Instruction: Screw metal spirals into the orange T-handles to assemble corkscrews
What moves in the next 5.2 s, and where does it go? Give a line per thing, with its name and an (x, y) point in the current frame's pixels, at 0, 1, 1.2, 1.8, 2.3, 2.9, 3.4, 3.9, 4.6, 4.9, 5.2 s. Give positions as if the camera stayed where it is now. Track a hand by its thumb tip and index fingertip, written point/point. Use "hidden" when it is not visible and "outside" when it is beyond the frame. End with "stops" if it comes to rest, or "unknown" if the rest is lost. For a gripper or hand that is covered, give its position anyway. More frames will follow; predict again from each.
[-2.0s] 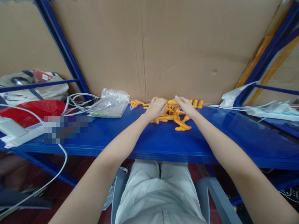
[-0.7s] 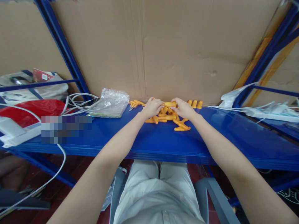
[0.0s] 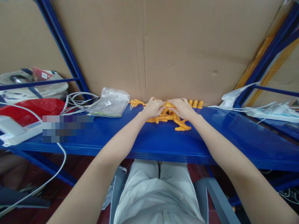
orange T-handle with metal spiral: (160, 103) (159, 103) (159, 104) (160, 103) (160, 103) (161, 104) (161, 101) (161, 101) (142, 90) (139, 99) (140, 102)
orange corkscrew sheath: (170, 105) (169, 107) (169, 108) (170, 107) (190, 106) (194, 107) (201, 103) stops
left hand: (163, 107)/(163, 109) (162, 108)/(162, 110) (162, 109)/(161, 111) (164, 108)/(163, 110) (160, 105)/(159, 108) (160, 104)/(160, 107) (158, 102)/(160, 104) (158, 102)/(160, 103) (142, 97)/(144, 94) (141, 104)/(142, 103) (142, 108)/(143, 104)
right hand: (169, 107)/(166, 102) (167, 109)/(165, 105) (168, 109)/(164, 107) (171, 105)/(167, 105) (187, 108)/(188, 106) (190, 110)/(191, 107) (190, 107)/(189, 107) (185, 105)/(185, 105) (195, 104)/(194, 104) stops

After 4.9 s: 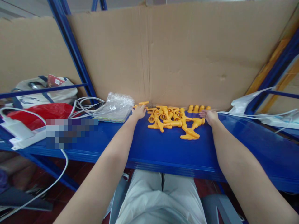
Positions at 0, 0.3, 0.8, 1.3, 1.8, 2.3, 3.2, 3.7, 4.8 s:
orange T-handle with metal spiral: hidden hidden hidden hidden (153, 109) (155, 101) (163, 100) (153, 96) (153, 102)
orange corkscrew sheath: hidden hidden hidden hidden (152, 111) (150, 100) (169, 101) (169, 101) (167, 106)
left hand: (145, 109)/(147, 107) (146, 113)/(147, 109) (149, 112)/(153, 110) (152, 114)/(158, 110) (153, 112)/(157, 111) (148, 99)/(150, 98) (165, 100)/(167, 98) (161, 104)/(164, 101) (160, 107)/(162, 109)
right hand: (202, 110)/(200, 109) (200, 111)/(200, 110) (200, 112)/(200, 110) (199, 112)/(199, 110) (199, 113)/(199, 111) (199, 113)/(197, 110) (162, 90)/(159, 98) (161, 102)/(163, 102) (167, 108)/(164, 106)

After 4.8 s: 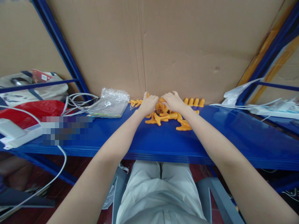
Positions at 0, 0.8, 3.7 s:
orange T-handle with metal spiral: (148, 96) (156, 102) (144, 94)
left hand: (156, 102)/(158, 103) (157, 103)/(157, 105) (145, 100)/(147, 98)

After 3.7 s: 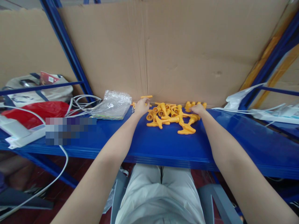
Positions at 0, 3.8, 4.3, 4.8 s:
orange T-handle with metal spiral: (146, 97) (137, 104) stops
orange T-handle with metal spiral: hidden hidden (150, 106) (157, 103)
orange corkscrew sheath: hidden (150, 117) (152, 108) (166, 101)
left hand: (147, 103)/(149, 100) (148, 113)/(153, 111) (147, 109)/(153, 107) (155, 105)/(159, 104)

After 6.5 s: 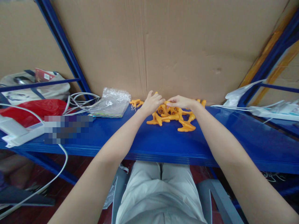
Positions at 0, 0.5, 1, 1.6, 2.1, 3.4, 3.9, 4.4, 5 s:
orange T-handle with metal spiral: (156, 95) (157, 101) (158, 101) (158, 103) (157, 103) (143, 101) (144, 98) (143, 101) (143, 102)
left hand: (160, 102)/(163, 103) (157, 102)/(160, 102) (161, 103)/(158, 106) (160, 105)/(159, 108) (156, 105)/(159, 105) (142, 101)/(145, 99) (145, 105)/(146, 100) (144, 108)/(143, 103) (145, 108)/(149, 108)
right hand: (164, 106)/(168, 108) (163, 101)/(161, 100) (164, 100)/(161, 100) (164, 100)/(161, 102) (164, 104)/(162, 102) unknown

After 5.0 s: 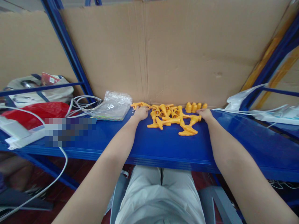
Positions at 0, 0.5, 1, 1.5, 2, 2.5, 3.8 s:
orange T-handle with metal spiral: hidden hidden (188, 116) (186, 116) (181, 108) (164, 107) (158, 104)
orange corkscrew sheath: (198, 118) (198, 118) (198, 118) (198, 117) (193, 112) (170, 109) (166, 103)
left hand: (147, 111)/(151, 110) (146, 112)/(148, 110) (153, 107)/(158, 107) (160, 109)/(164, 110) (160, 107)/(165, 106) (163, 109)/(166, 104) (158, 106)/(159, 106)
right hand: (197, 112)/(194, 112) (197, 112)/(194, 112) (198, 107)/(195, 110) (182, 115)/(184, 116) (184, 111)/(183, 111) (167, 109)/(165, 109) (168, 103)/(164, 103)

